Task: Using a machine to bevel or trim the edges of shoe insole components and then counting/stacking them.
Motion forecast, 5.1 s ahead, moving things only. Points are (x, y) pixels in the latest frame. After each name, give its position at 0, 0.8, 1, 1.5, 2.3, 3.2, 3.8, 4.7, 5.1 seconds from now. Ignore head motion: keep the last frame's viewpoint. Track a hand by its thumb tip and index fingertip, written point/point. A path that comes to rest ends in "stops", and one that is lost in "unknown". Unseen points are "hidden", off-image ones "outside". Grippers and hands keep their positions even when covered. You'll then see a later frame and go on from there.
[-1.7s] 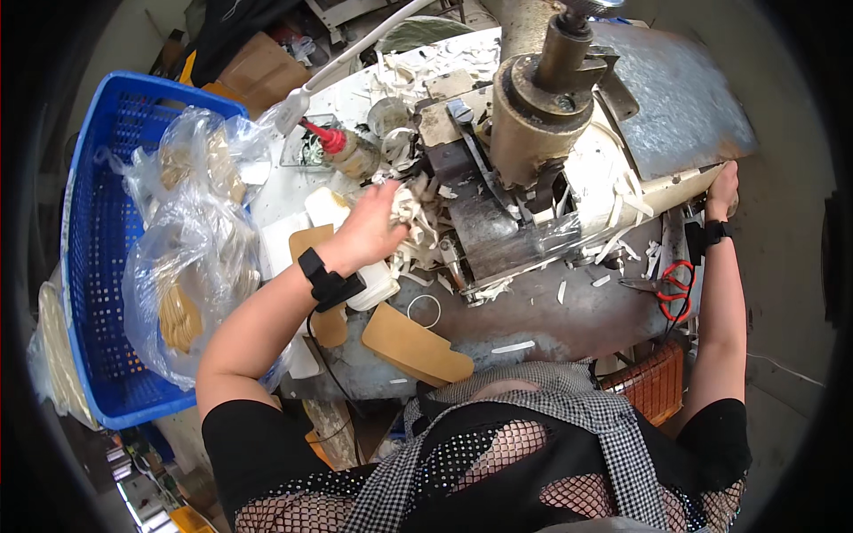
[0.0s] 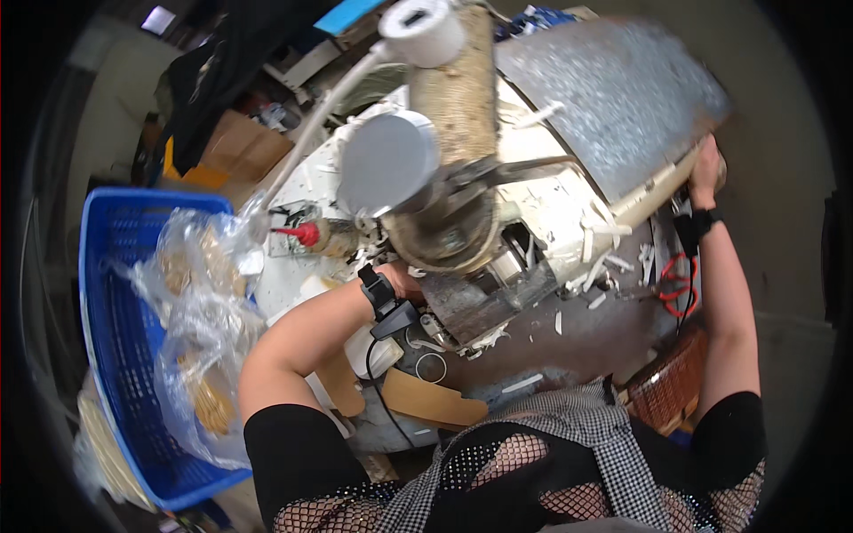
stack of tan and white insole pieces: (432, 402) (432, 402) (432, 402) (432, 402) (432, 402) (432, 402) (432, 402) (411, 386) (423, 412)
left hand: (447, 281)/(464, 272) (460, 294)/(476, 282) (467, 297)/(484, 283) (409, 291)/(429, 274) (441, 283)/(460, 261) (395, 296)/(390, 291) (375, 209)/(355, 178) (410, 435)/(401, 428) (419, 436)/(398, 395)
right hand: (706, 137)/(697, 137) (712, 135)/(698, 142) (711, 134)/(698, 142) (712, 133)/(698, 142) (714, 137)/(700, 146) (711, 130)/(702, 136) (718, 135)/(712, 136) (450, 411)/(423, 374) (447, 437)/(436, 395)

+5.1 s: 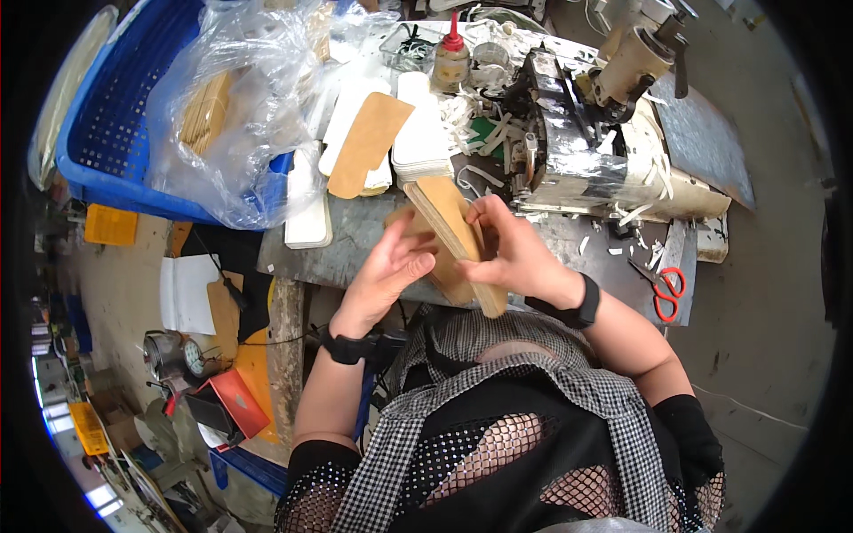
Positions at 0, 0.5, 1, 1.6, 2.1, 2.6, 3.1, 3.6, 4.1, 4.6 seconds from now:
stack of tan and white insole pieces: (450, 233) (517, 257) (530, 231) (547, 228) (558, 243) (579, 289) (571, 295) (577, 227) (639, 218) (577, 215)
left hand: (433, 255)/(420, 217) (518, 242)/(510, 181) (531, 232)/(526, 169) (553, 210)/(544, 148) (551, 241)/(555, 171) (531, 286)/(605, 221) (536, 286)/(614, 231) (544, 171)/(543, 191) (593, 214)/(597, 182) (541, 170)/(545, 194)
right hand: (461, 273)/(473, 224) (611, 157)/(611, 159) (641, 125)/(637, 137) (569, 259)/(534, 248) (599, 273)/(585, 235) (624, 234)/(557, 297) (577, 279)/(550, 284) (602, 225)/(570, 230) (651, 233)/(629, 233) (607, 211)/(579, 218)

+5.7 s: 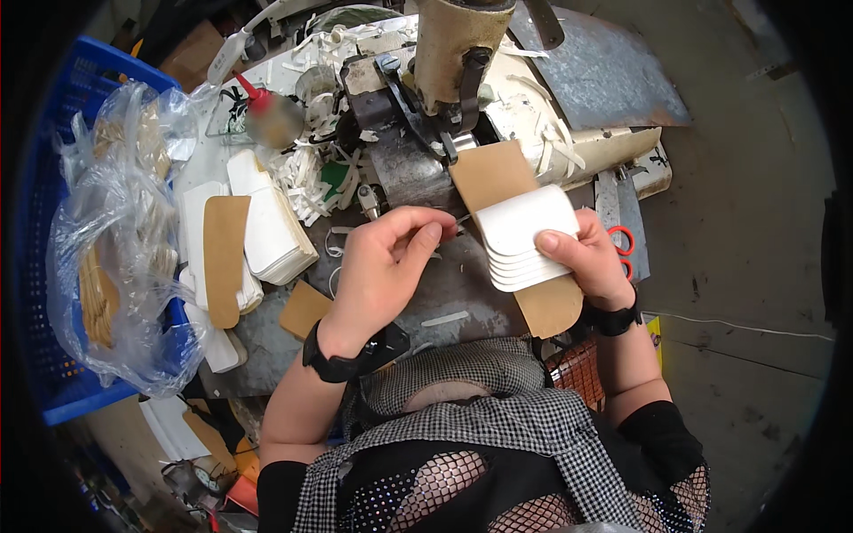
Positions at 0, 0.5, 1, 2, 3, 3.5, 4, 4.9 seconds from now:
stack of tan and white insole pieces: (520, 237) (456, 267) (521, 274) (465, 275) (482, 239) (463, 271) (548, 252) (525, 244)
left hand: (440, 231)/(448, 221) (395, 220)/(406, 252) (476, 297)/(476, 232) (398, 225)/(423, 250) (412, 205)/(433, 223) (401, 227)/(421, 251) (479, 286)/(482, 214) (491, 265)/(485, 225)
right hand: (538, 243)/(517, 243) (479, 274)/(454, 277) (538, 313)/(519, 289) (485, 305)/(461, 291) (490, 252)/(469, 249) (478, 290)/(485, 302) (557, 287)/(567, 283) (515, 291)/(528, 295)

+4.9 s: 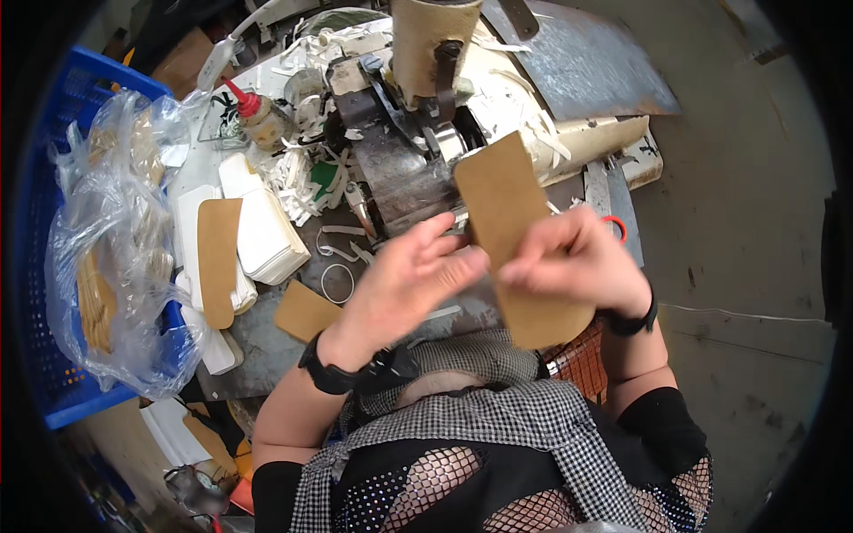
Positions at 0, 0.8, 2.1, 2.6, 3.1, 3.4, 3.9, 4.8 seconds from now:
stack of tan and white insole pieces: (517, 233) (447, 262) (436, 269) (383, 233) (379, 238) (395, 222) (380, 224) (385, 237)
left hand: (482, 254)/(478, 217) (459, 322)/(449, 240) (411, 275)/(421, 230) (379, 212)/(375, 213) (366, 216)/(360, 216) (382, 196)/(373, 205) (370, 201)/(363, 205) (370, 218)/(373, 205)
right hand: (508, 280)/(522, 285) (473, 197)/(453, 181) (486, 235)/(471, 199) (475, 215)/(460, 192) (606, 102)/(609, 86) (516, 190)/(499, 157) (573, 139)/(593, 85) (599, 127)/(593, 113)

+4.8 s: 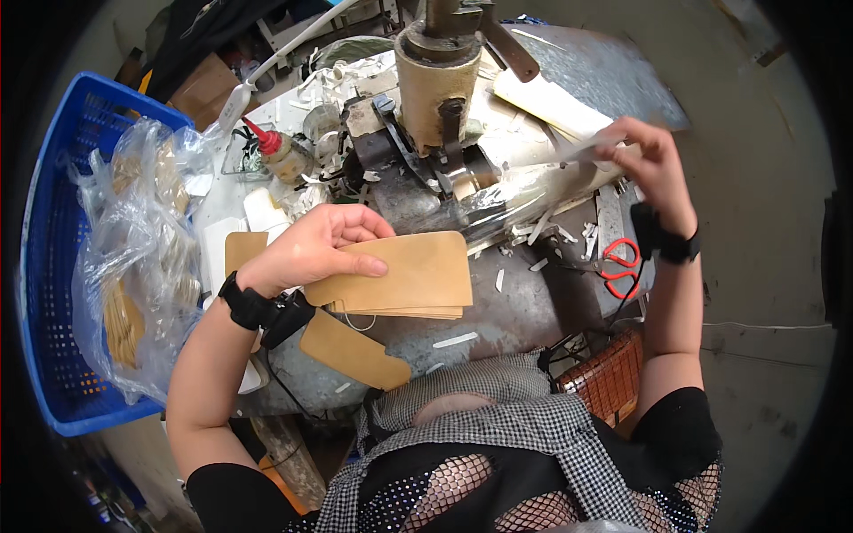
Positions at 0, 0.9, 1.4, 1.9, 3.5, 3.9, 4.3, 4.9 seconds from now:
stack of tan and white insole pieces: (400, 274) (396, 260) (397, 263) (394, 267) (531, 105) (539, 100) (560, 114) (560, 114)
left hand: (386, 258)/(388, 245) (383, 245)/(381, 241) (378, 255)/(377, 243) (379, 259)/(382, 246) (369, 303)/(365, 293) (350, 340)/(349, 332) (334, 359)/(327, 353) (356, 366)/(317, 344)
right hand: (599, 158)/(592, 145) (557, 190)/(564, 137) (604, 142)/(613, 108) (611, 139)/(613, 120) (546, 144)/(556, 68) (545, 130)/(541, 64) (551, 220)/(541, 146) (369, 360)/(370, 340)

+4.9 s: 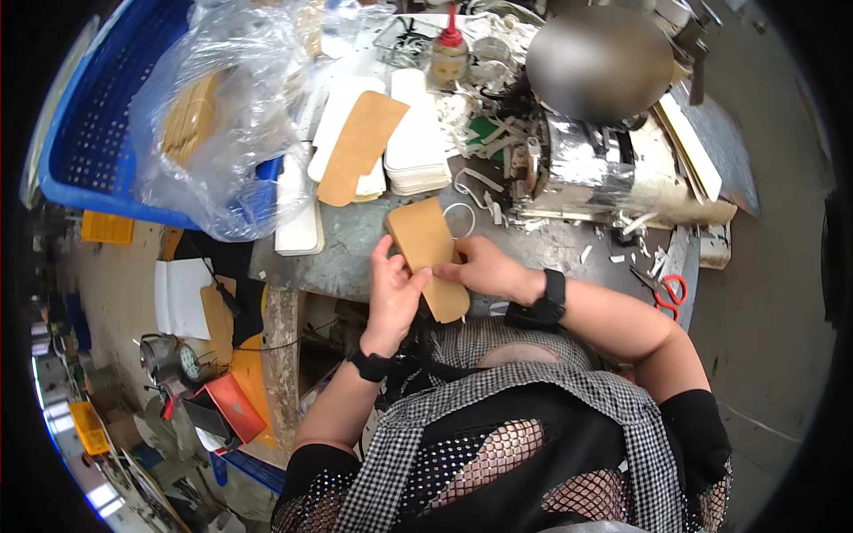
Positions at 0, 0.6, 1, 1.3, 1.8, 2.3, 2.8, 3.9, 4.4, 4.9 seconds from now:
thinner stack of tan and white insole pieces: (429, 256) (534, 229) (607, 260) (598, 274) (594, 227) (656, 220) (600, 217) (603, 230) (658, 223) (585, 215)
left hand: (429, 269)/(394, 234) (534, 202)/(517, 137) (579, 254)/(621, 189) (551, 273)/(625, 239) (557, 188)/(560, 199) (602, 212)/(604, 176) (563, 179)/(564, 203) (564, 231)/(570, 217) (601, 222)/(596, 218) (563, 207)/(566, 193)
right hand: (440, 271)/(444, 256) (577, 238)/(551, 228) (633, 248)/(586, 312) (592, 269)/(578, 298) (602, 239)/(589, 275) (651, 230)/(636, 242) (614, 215)/(603, 234) (603, 270)/(602, 288) (646, 236)/(644, 261) (641, 234)/(646, 211)

